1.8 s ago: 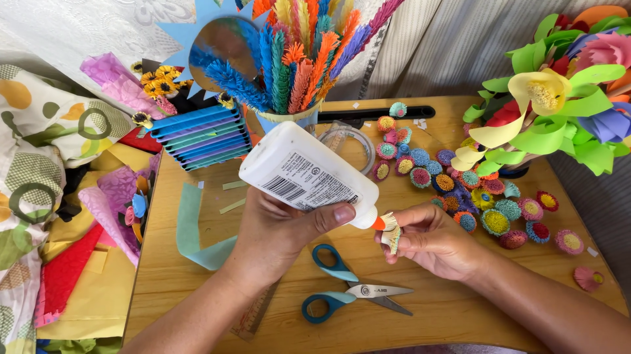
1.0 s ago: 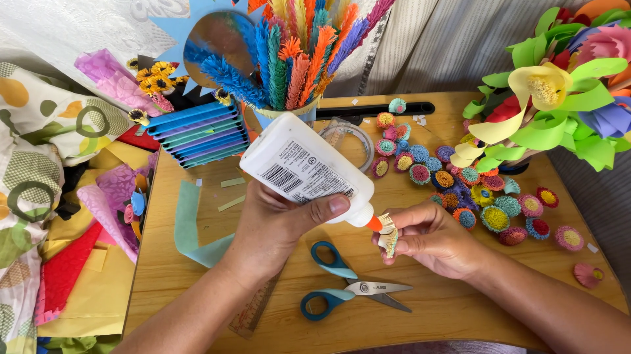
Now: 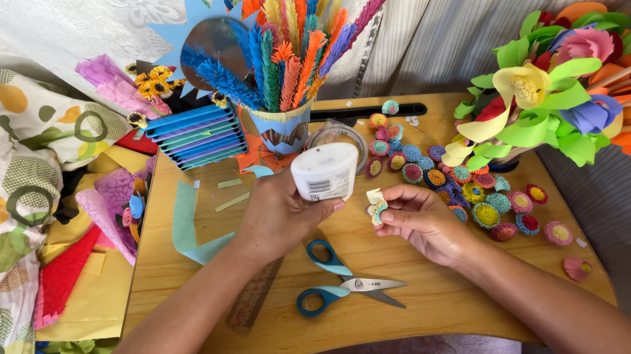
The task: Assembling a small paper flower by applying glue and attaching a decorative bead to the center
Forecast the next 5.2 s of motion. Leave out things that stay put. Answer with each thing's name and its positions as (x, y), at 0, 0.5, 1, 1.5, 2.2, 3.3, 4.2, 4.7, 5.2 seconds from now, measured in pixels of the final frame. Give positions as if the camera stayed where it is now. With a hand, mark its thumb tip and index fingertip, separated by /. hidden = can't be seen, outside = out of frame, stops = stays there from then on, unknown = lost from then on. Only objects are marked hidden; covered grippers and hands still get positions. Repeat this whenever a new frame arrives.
white glue bottle with orange tip: (324, 173) (289, 153) (298, 159) (303, 161) (330, 173) (342, 213) (365, 221) (370, 222) (366, 234)
small yellow and teal fringed paper flower: (377, 208) (379, 227) (377, 240) (376, 242) (416, 190) (402, 86) (396, 283) (360, 284) (350, 278)
left hand: (345, 198)/(330, 174) (314, 167)/(308, 164) (321, 181)/(319, 169) (328, 187)/(327, 170) (346, 214)/(347, 188) (374, 247)/(356, 204) (382, 213)/(397, 206) (357, 215)/(371, 171) (378, 230)/(395, 212)
right hand: (385, 216)/(380, 201) (389, 236)/(378, 217) (388, 252)/(376, 225) (388, 254)/(372, 228) (419, 207)/(417, 182) (400, 99)/(411, 81) (394, 286)/(385, 279) (372, 280)/(352, 276) (360, 273)/(346, 271)

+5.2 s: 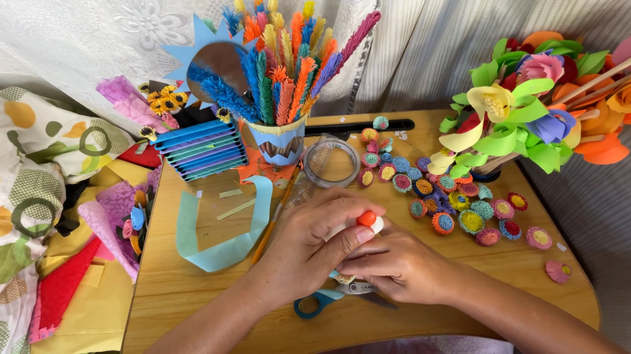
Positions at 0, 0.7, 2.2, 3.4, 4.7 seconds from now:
white glue bottle with orange tip: (357, 234) (350, 233) (299, 213) (298, 180) (298, 181)
small yellow and teal fringed paper flower: (344, 277) (346, 276) (384, 232) (378, 241) (375, 243)
left hand: (367, 228)/(382, 212) (361, 222)/(367, 209) (313, 213)/(312, 168) (325, 205)/(314, 180) (327, 205)/(320, 186)
right hand: (353, 272)/(341, 271) (350, 271)/(337, 268) (393, 244)/(389, 221) (389, 251)/(375, 232) (385, 255)/(368, 241)

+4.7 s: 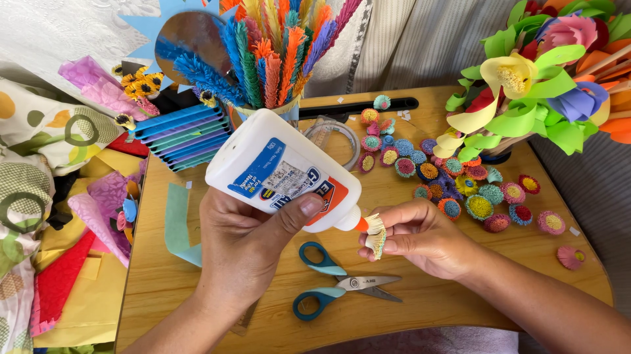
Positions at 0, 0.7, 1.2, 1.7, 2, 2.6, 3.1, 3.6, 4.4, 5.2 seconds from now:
white glue bottle with orange tip: (285, 174) (286, 176) (274, 159) (283, 163) (271, 153) (350, 220) (361, 206) (364, 236) (354, 223) (351, 220)
small yellow and teal fringed paper flower: (375, 236) (374, 235) (377, 228) (370, 245) (374, 219) (365, 271) (374, 245) (360, 276) (350, 267) (343, 266)
left hand: (319, 201)/(311, 179) (323, 205)/(318, 190) (300, 176)/(287, 157) (279, 157)/(277, 141) (313, 183)/(292, 160) (341, 210)/(343, 192) (355, 213)/(363, 174) (370, 232)/(386, 217) (361, 218)/(375, 200) (353, 213)/(363, 198)
right hand: (385, 249)/(368, 234) (384, 248)/(365, 230) (387, 241)/(371, 219) (377, 253)/(362, 235) (383, 233)/(371, 202) (374, 261)/(358, 264) (380, 244)/(368, 234) (370, 272)/(356, 269) (361, 262)/(348, 263) (354, 260)/(339, 259)

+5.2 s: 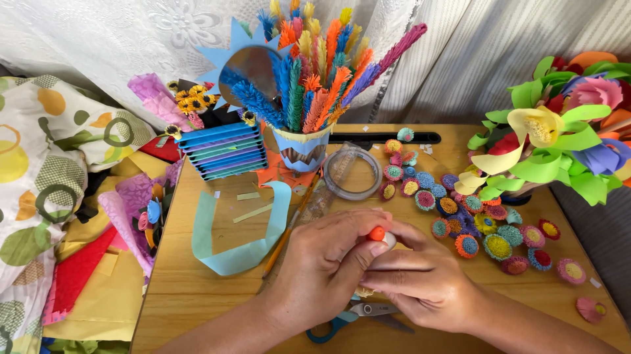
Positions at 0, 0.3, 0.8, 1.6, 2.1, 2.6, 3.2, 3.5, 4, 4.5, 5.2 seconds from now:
white glue bottle with orange tip: (377, 246) (378, 247) (372, 224) (258, 170) (305, 180) (325, 220) (364, 263) (363, 248) (306, 178) stops
small yellow and teal fringed paper flower: (364, 290) (364, 293) (382, 250) (405, 237) (375, 244) (385, 248) (389, 246) (391, 244) (394, 243) (387, 251) (387, 256)
left hand: (381, 240)/(391, 226) (383, 241)/(390, 229) (375, 272)/(374, 228) (212, 147)/(223, 134) (330, 210)/(293, 154) (324, 213)/(328, 188) (369, 256)/(378, 239) (365, 239)/(370, 224) (324, 195)/(314, 173) (336, 202)/(329, 184) (329, 196)/(317, 175)
right hand: (374, 285)/(360, 282) (375, 286)/(361, 284) (386, 254)/(382, 239) (409, 251)/(402, 229) (383, 255)/(379, 234) (393, 260)/(389, 241) (397, 253)/(388, 221) (398, 251)/(392, 230) (408, 257)/(395, 231) (399, 262)/(384, 237) (398, 268)/(384, 244)

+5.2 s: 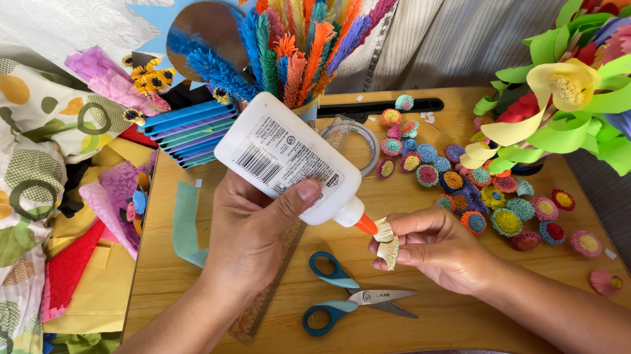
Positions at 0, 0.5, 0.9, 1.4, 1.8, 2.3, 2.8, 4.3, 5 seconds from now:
white glue bottle with orange tip: (291, 161) (292, 162) (292, 162) (286, 161) (312, 179) (308, 175) (284, 169) (284, 169) (293, 189)
small yellow and teal fringed paper flower: (386, 244) (386, 245) (387, 244) (387, 237) (375, 253) (378, 255) (391, 236) (383, 249) (383, 238)
left hand: (314, 186)/(300, 161) (313, 186)/(299, 162) (314, 187)/(302, 163) (304, 181)/(292, 151) (308, 172)/(308, 145) (319, 183)/(304, 154) (292, 177)/(282, 146) (310, 188)/(285, 148) (335, 232)/(278, 162)
right hand: (399, 256)/(383, 230) (401, 257)/(383, 229) (399, 257)/(378, 230) (398, 250)/(382, 222) (385, 264)/(367, 246) (390, 263)/(369, 237) (405, 248)/(392, 220) (393, 260)/(371, 244) (396, 251)/(378, 224)

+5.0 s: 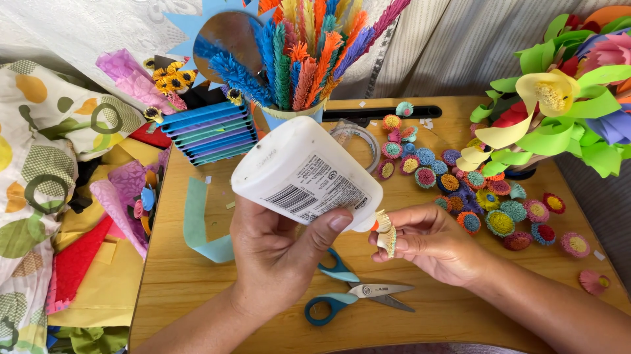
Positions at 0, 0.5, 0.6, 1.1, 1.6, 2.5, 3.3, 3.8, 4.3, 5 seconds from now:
white glue bottle with orange tip: (309, 177) (295, 165) (289, 160) (411, 185) (447, 88) (458, 98) (461, 117) stops
small yellow and teal fringed paper flower: (385, 234) (385, 239) (384, 237) (371, 269) (366, 276) (364, 278) (402, 247) (404, 260) (403, 262) (394, 258)
left hand: (342, 220)/(292, 156) (331, 209)/(278, 150) (322, 199)/(273, 144) (363, 202)/(398, 164) (448, 122)/(455, 114) (451, 138)/(471, 132) (380, 287)/(398, 266) (384, 288)/(407, 261) (378, 289)/(401, 259) (360, 264)/(349, 213)
right hand: (398, 247)/(380, 221) (398, 250)/(379, 223) (399, 248)/(380, 222) (383, 277)/(364, 257) (380, 286)/(356, 265) (379, 287)/(355, 267) (415, 258)/(392, 233) (414, 267)/(387, 255) (414, 266)/(385, 254) (407, 267)/(386, 244)

